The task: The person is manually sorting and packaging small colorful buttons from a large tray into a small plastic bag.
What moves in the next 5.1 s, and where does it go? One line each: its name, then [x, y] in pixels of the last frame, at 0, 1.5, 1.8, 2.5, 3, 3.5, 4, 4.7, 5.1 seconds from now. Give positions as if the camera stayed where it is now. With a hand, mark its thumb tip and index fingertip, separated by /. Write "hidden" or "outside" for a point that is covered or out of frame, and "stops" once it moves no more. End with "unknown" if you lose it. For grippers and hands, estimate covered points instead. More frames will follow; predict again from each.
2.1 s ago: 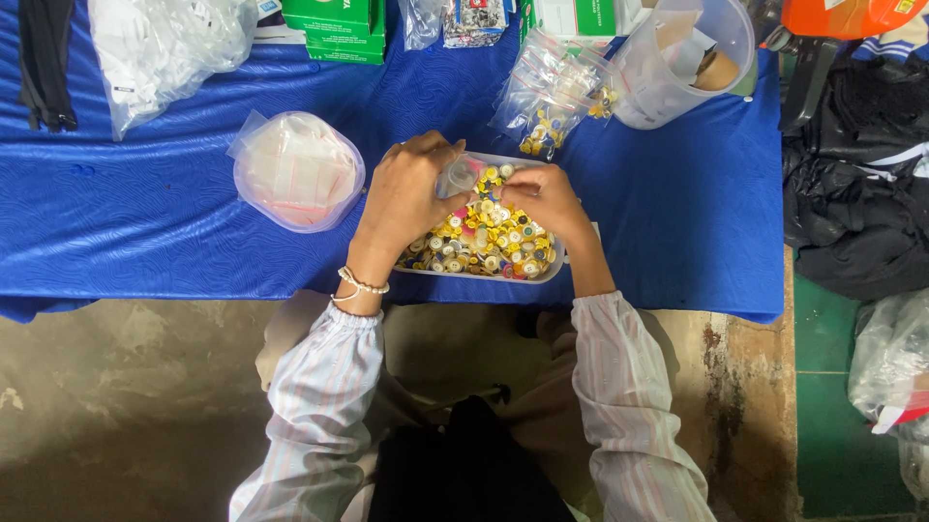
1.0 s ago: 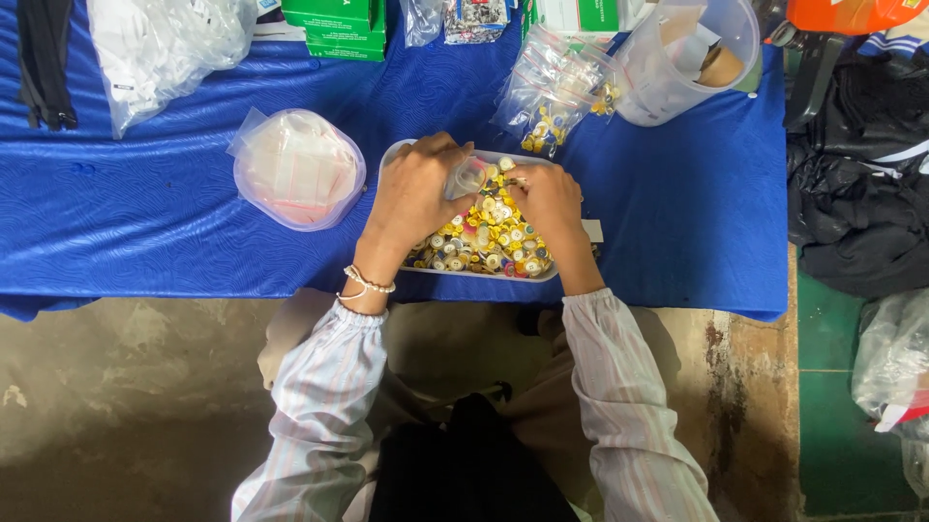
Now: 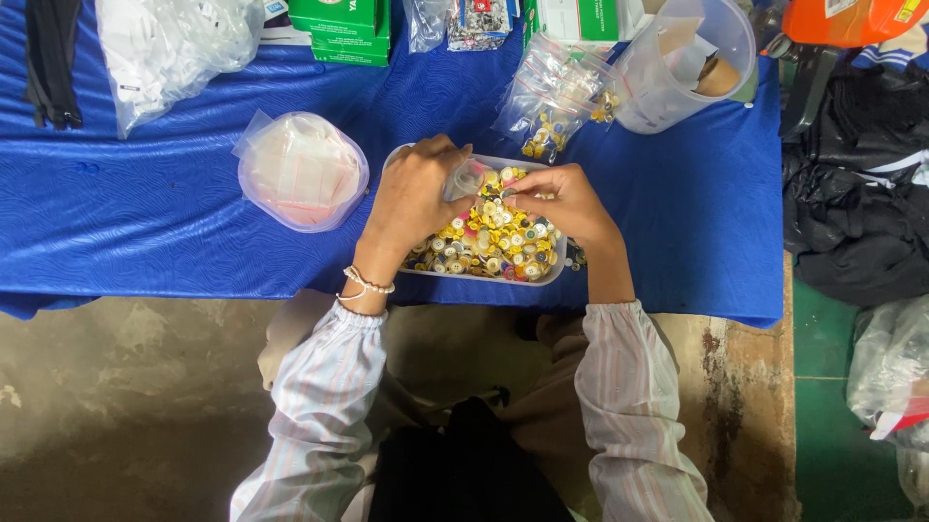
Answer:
small blue button: hidden hidden hidden hidden hidden [515, 206] [525, 189] hidden hidden
right hand: [507, 205]/[504, 187] [554, 212]/[545, 209] [530, 207]/[528, 198] [537, 182]/[518, 176] [520, 208]/[513, 200] [518, 213]/[513, 201] [528, 189]/[527, 179] [555, 176]/[541, 173] [492, 218]/[471, 208]

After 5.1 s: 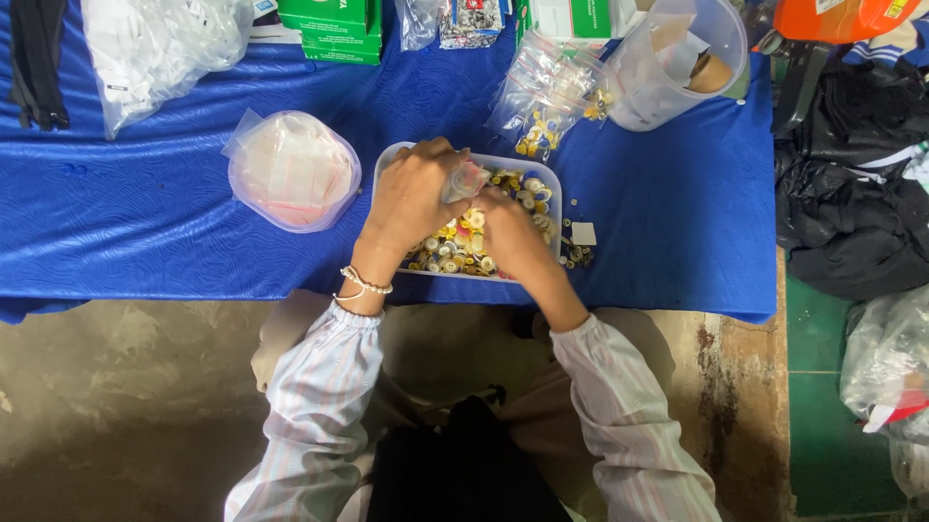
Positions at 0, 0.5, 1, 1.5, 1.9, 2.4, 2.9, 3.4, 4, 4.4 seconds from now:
round blue button: hidden hidden hidden hidden hidden [514, 180] [503, 185] [489, 196] hidden hidden
left hand: [462, 206]/[465, 159] [463, 204]/[465, 155] [458, 205]/[462, 155] [466, 208]/[474, 166] [465, 208]/[473, 165] [462, 207]/[469, 161] [472, 213]/[481, 170] [476, 214]/[484, 177] [463, 210]/[471, 166] [465, 206]/[470, 163]
right hand: [486, 217]/[465, 207] [542, 193]/[531, 185] [496, 192]/[496, 187] [513, 171]/[507, 161] [493, 195]/[490, 185] [510, 194]/[513, 178] [497, 199]/[500, 182] [500, 207]/[490, 182] [506, 212]/[504, 203] [526, 192]/[517, 187]

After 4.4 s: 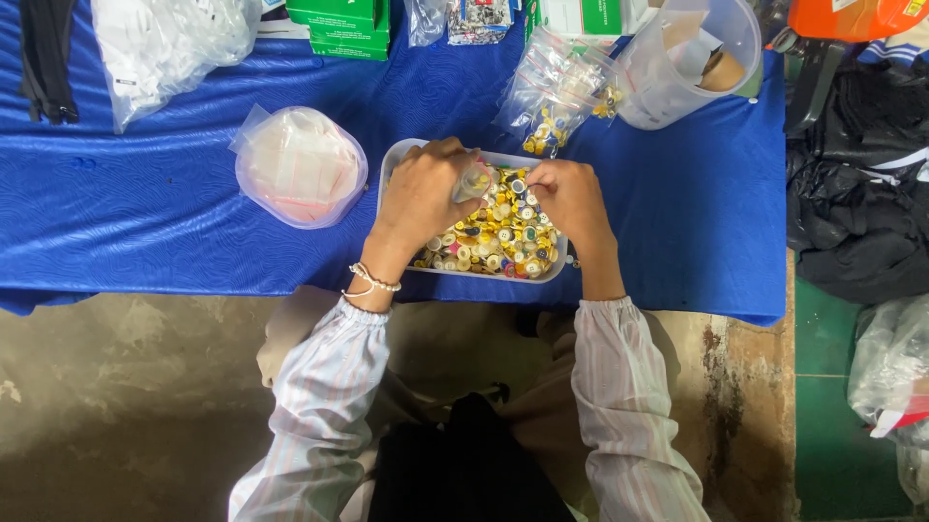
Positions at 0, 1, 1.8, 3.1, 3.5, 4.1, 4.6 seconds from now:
small clear zip bag: [473, 180] [475, 182] [479, 184] [468, 179] [453, 168] [440, 170] [435, 170]
small blue button: hidden hidden hidden hidden hidden [495, 195] [469, 192]
left hand: [471, 202]/[477, 159] [468, 204]/[478, 163] [478, 207]/[485, 168] [466, 205]/[472, 157] [454, 190]/[458, 139] [446, 189]/[444, 138] [440, 190]/[440, 140]
right hand: [532, 188]/[523, 183] [517, 191]/[510, 181] [533, 185]/[523, 174] [491, 208]/[472, 203] [480, 206]/[468, 194] [495, 202]/[487, 196] [478, 201]/[469, 200]

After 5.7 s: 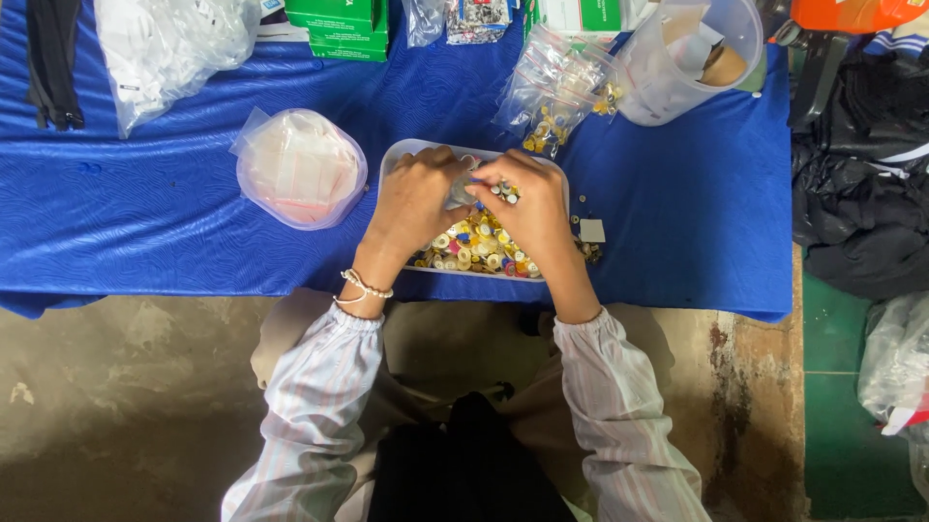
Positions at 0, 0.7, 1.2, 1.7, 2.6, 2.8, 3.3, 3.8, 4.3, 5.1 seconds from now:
small clear zip bag: [462, 187] [445, 177] [444, 175] [462, 169] [464, 185] [469, 186] [468, 174] [480, 181] [455, 166] [457, 186]
left hand: [462, 208]/[469, 168] [446, 197]/[450, 149] [444, 196]/[447, 147] [460, 176]/[480, 146] [487, 185]/[492, 174] [483, 184]/[485, 174] [478, 194]/[476, 92] [490, 193]/[483, 99] [473, 187]/[467, 146] [470, 206]/[465, 159]
right hand: [473, 187]/[471, 173] [473, 199]/[466, 196] [500, 181]/[486, 172] [504, 175]/[502, 154] [495, 177]/[487, 162] [489, 180]/[486, 160] [487, 175]/[495, 159] [491, 179]/[501, 164] [488, 169]/[483, 169] [485, 185]/[499, 172]

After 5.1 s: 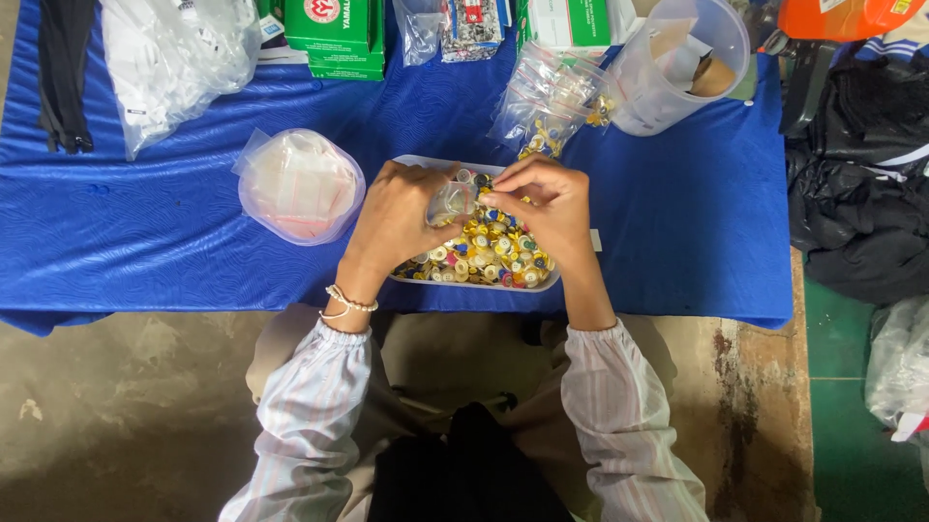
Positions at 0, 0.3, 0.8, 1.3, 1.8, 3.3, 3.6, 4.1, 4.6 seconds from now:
small clear zip bag: [451, 200] [465, 210] [463, 208] [481, 191] [458, 175] [469, 187] [465, 186] stops
left hand: [465, 219]/[459, 173] [485, 230]/[479, 185] [477, 225]/[473, 180] [488, 212]/[483, 163] [474, 198]/[461, 147] [474, 210]/[475, 166] [470, 206]/[468, 164] stops
right hand: [478, 199]/[492, 186] [489, 184]/[493, 168] [517, 187]/[507, 165] [500, 191]/[505, 181] [521, 221]/[513, 212] [520, 195]/[513, 188] [516, 215]/[511, 211] [514, 202]/[503, 206] [495, 218]/[491, 211]

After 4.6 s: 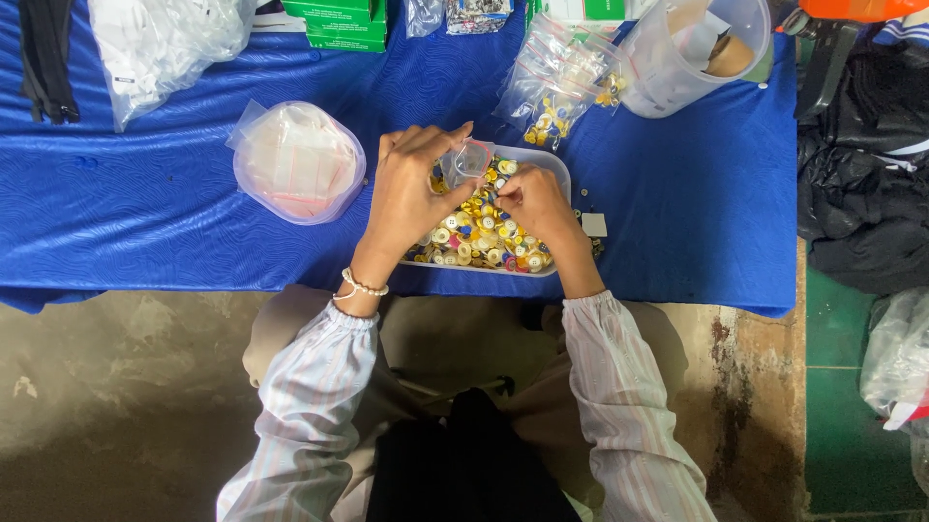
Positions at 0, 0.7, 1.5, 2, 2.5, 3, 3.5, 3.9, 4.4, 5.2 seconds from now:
small clear zip bag: [466, 162] [473, 173] [459, 156] [459, 156] [457, 159] [471, 177] [440, 135] [432, 130] [431, 132] [446, 153]
small blue button: [496, 199] [505, 162] hidden hidden hidden hidden hidden hidden hidden hidden
left hand: [474, 186]/[471, 134] [475, 195]/[480, 147] [461, 179]/[459, 131] [463, 180]/[459, 131] [461, 182]/[458, 133] [475, 194]/[477, 150] [451, 159]/[435, 111] [446, 153]/[425, 104] [443, 159]/[424, 108] [451, 172]/[445, 124]
right hand: [498, 200]/[494, 192] [512, 170]/[510, 158] [508, 216]/[504, 208] [496, 200]/[488, 201] [499, 186]/[496, 181] [487, 179]/[475, 159] [486, 178]/[478, 168] [479, 169]/[473, 158] [454, 173]/[452, 169] [499, 154]/[494, 144]

